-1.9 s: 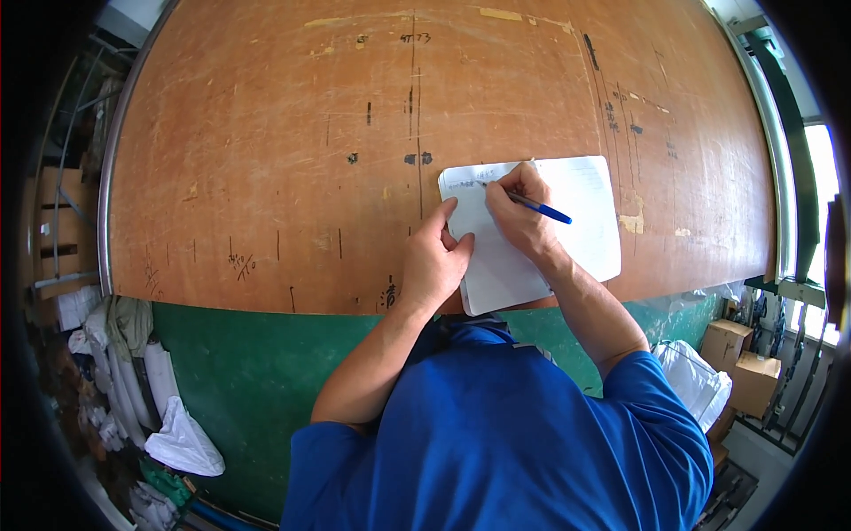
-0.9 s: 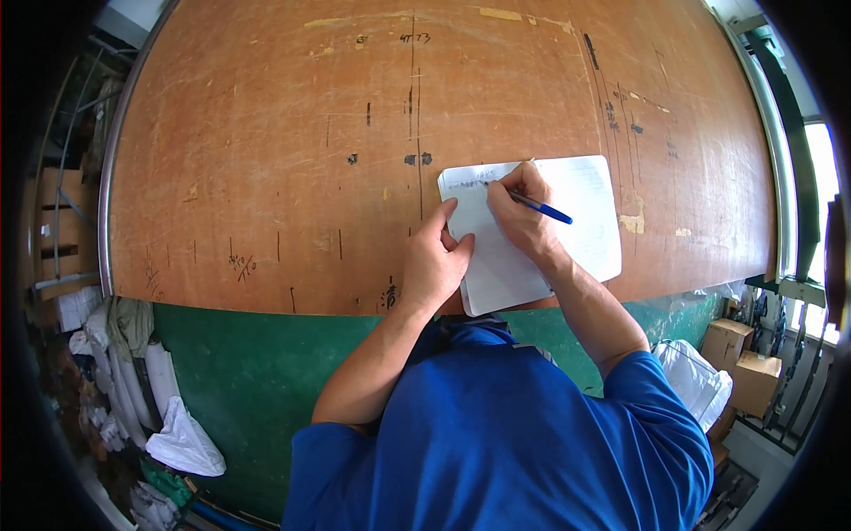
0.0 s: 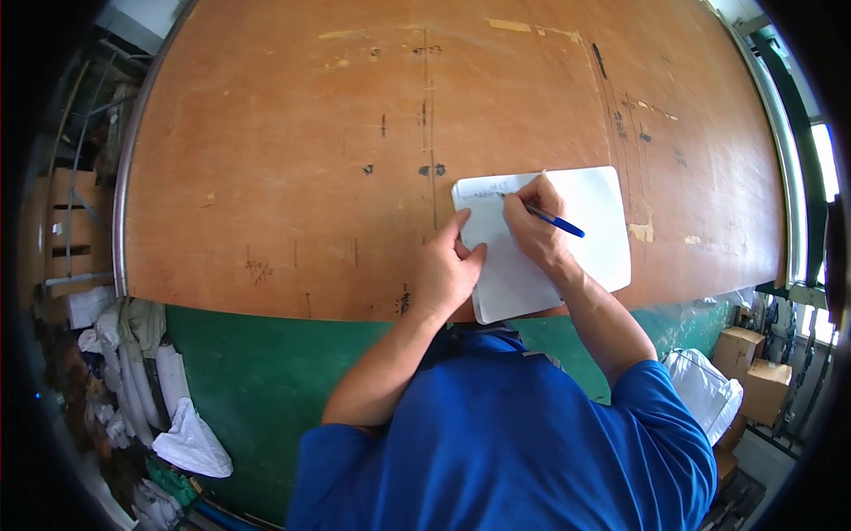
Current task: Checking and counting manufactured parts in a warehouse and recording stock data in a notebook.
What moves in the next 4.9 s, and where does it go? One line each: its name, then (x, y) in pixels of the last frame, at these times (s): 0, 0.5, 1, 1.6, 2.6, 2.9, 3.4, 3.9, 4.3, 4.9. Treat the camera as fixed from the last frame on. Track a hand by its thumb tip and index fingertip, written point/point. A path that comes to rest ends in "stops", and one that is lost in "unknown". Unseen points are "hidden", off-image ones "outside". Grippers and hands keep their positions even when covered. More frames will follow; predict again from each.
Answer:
white spiral notebook: (543, 244) (551, 248) (546, 242) (526, 279) (476, 528) outside outside outside (646, 530) outside
blue pen: (552, 219) (566, 223) (587, 210) (531, 174) (378, 421) (406, 406) (424, 369) (506, 401) (499, 372) (558, 424)
left hand: (484, 251)/(470, 218) (501, 252)/(486, 218) (491, 247)/(473, 215) (499, 306)/(465, 289) (485, 519)/outside outside outside outside outside outside
right hand: (515, 199)/(524, 204) (534, 204)/(542, 212) (538, 173)/(542, 165) (484, 177)/(479, 163) (380, 440)/(377, 437) (418, 419)/(418, 415) (432, 377)/(431, 375) (513, 406)/(514, 402) (501, 379)/(506, 375) (552, 428)/(553, 428)

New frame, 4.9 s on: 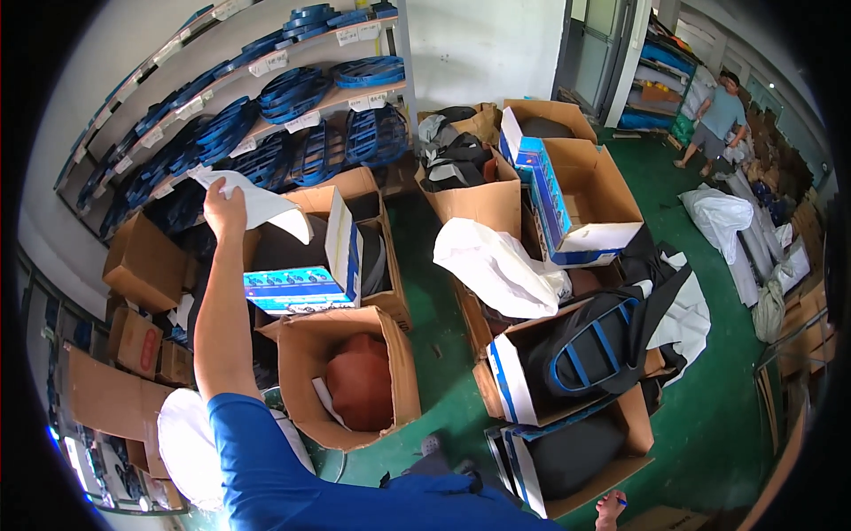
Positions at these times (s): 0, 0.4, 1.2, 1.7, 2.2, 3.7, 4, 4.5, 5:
white spiral notebook: (259, 203) (260, 181) (312, 159) (331, 167) (295, 161) hidden hidden hidden hidden
blue pen: (620, 500) (632, 472) hidden hidden hidden (573, 328) (568, 328) (558, 328) (558, 323)
left hand: (232, 190)/(219, 180) (226, 162)/(215, 156) (299, 151)/(293, 146) (324, 164)/(323, 158) (283, 159)/(281, 154) unknown
right hand: (612, 489)/(614, 491) (631, 463)/(630, 464) (645, 383)/(648, 386) (626, 359)/(631, 360) (611, 337)/(626, 333) (573, 317)/(575, 319) (567, 316)/(571, 319) (559, 316)/(564, 320) (562, 311)/(567, 316)

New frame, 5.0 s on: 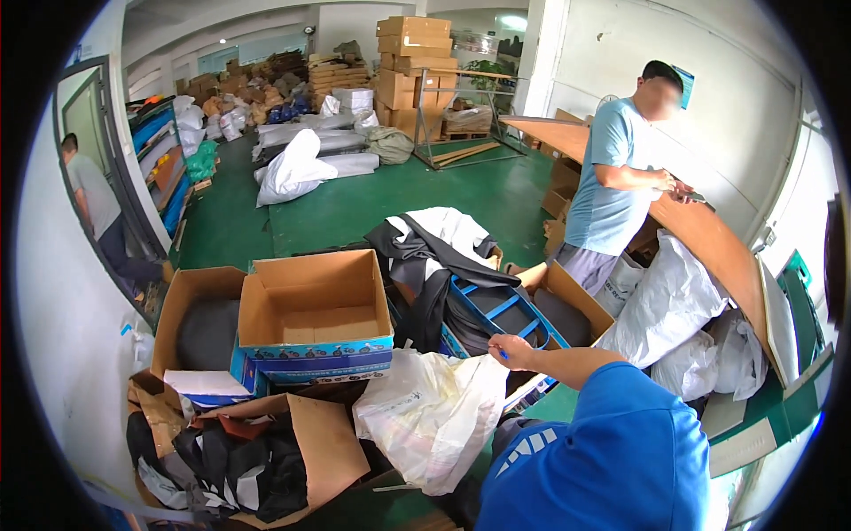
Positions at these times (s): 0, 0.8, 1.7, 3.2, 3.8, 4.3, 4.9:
blue pen: (503, 353) (318, 503) hidden hidden outside outside outside
right hand: (491, 351)/(491, 345) (303, 520)/(296, 521) unknown

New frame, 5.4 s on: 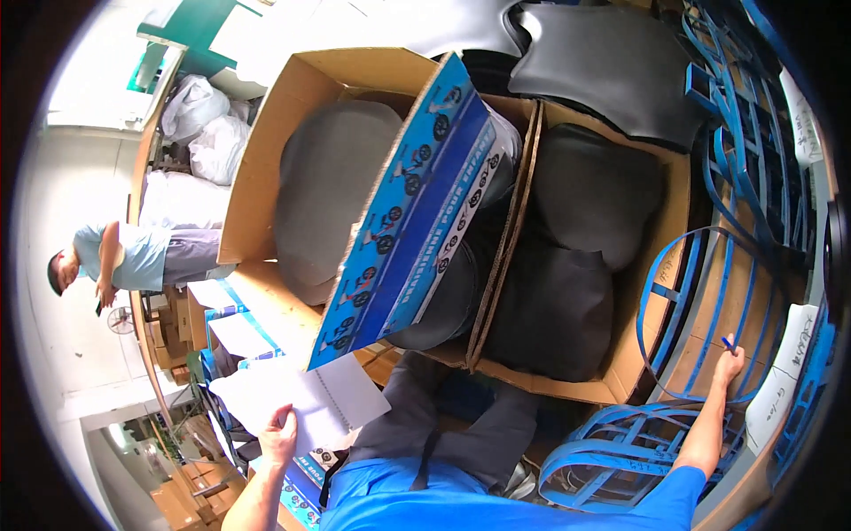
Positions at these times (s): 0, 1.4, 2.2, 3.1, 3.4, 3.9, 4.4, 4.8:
white spiral notebook: (306, 401) (228, 374) (250, 378) (274, 371) (290, 366) (377, 361) (372, 366) (367, 369)
blue pen: (729, 345) (145, 185) (200, 345) (186, 316) (458, 212) (764, 172) (771, 181) (750, 223)
oval blue metal frame: (711, 316) (201, 215) (212, 362) stops
angular blue metal frame with crossbars: (747, 153) (747, 153) (747, 153) (747, 153) (747, 153) (752, 126) (745, 128) (734, 157)
left hand: (292, 413)/(292, 406) (231, 379)/(228, 375) (253, 386)/(248, 384) (271, 392)/(268, 388) (276, 382)/(274, 377) (311, 390)/(309, 384) (325, 388)/(318, 384) (306, 389)/(306, 387)
right hand: (734, 335)/(730, 348) (145, 178)/(155, 178) (195, 350)/(198, 338) (181, 310)/(177, 304) (466, 148)/(477, 135) (778, 171)/(786, 175) (773, 170)/(779, 187) (753, 205)/(758, 229)

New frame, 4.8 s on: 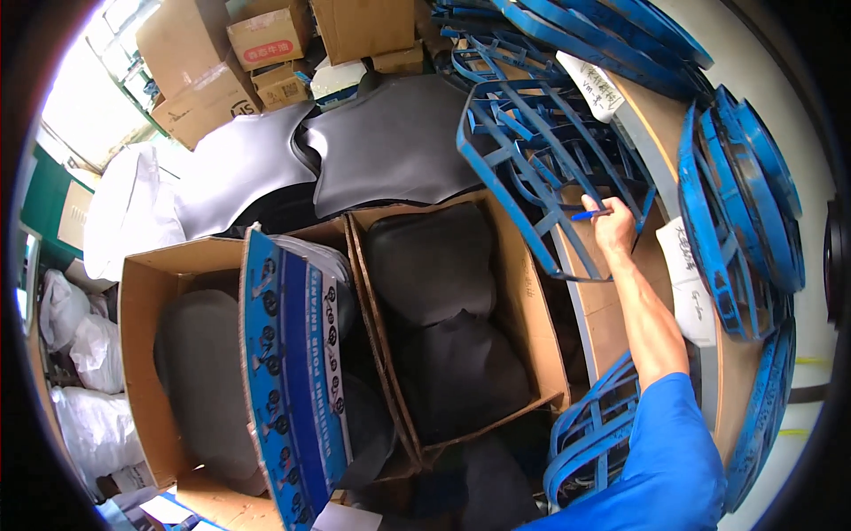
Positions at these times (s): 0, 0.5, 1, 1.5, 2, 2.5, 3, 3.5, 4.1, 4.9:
white spiral notebook: (348, 519) outside outside outside outside outside stops
blue pen: (590, 214) (538, 355) (167, 502) hidden hidden outside outside outside outside outside
angular blue metal frame with crossbars: (552, 175) (407, 321) (112, 426) hidden hidden hidden hidden hidden hidden hidden
right hand: (586, 199)/(600, 212) (519, 323)/(535, 322) (129, 459)/(143, 459) unknown

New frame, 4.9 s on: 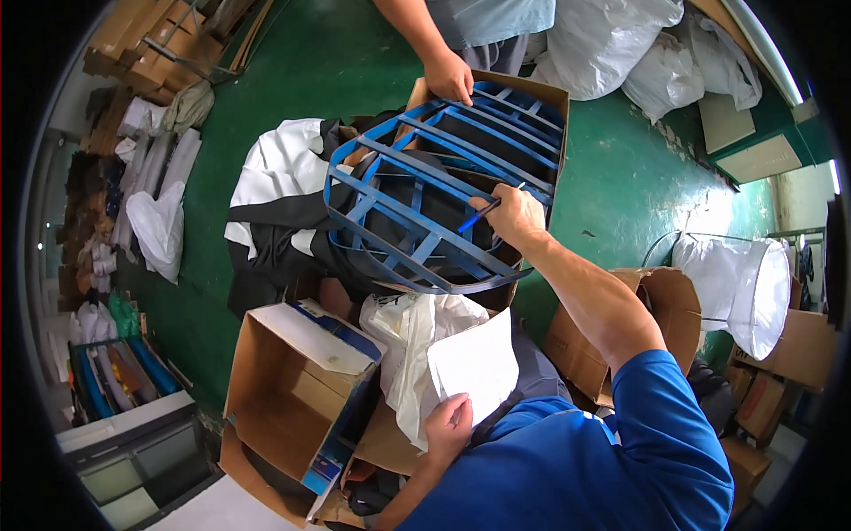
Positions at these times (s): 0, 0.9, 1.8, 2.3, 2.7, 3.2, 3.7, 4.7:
white spiral notebook: (473, 368) (464, 340) (476, 334) (475, 331) (474, 331) (473, 335) (473, 334) (473, 411)
blue pen: (479, 215) (486, 224) (509, 159) (511, 156) (514, 157) (511, 161) (496, 196) (633, 380)
angular blue metal frame with crossbars: (441, 190) (448, 191) (454, 192) (457, 189) (460, 192) (461, 191) (458, 191) (642, 346)
left hand: (469, 402)/(465, 395) (448, 304)/(440, 330) (432, 318)/(436, 338) (426, 314)/(431, 339) (432, 320)/(432, 343) (434, 316)/(434, 340) (435, 314)/(433, 337) (480, 406)/(460, 411)
right hand: (472, 201)/(496, 206) (481, 209)/(497, 211) (503, 149)/(511, 145) (505, 147)/(514, 142) (507, 148)/(516, 145) (505, 149)/(510, 134) (486, 182)/(496, 188) (647, 366)/(645, 363)

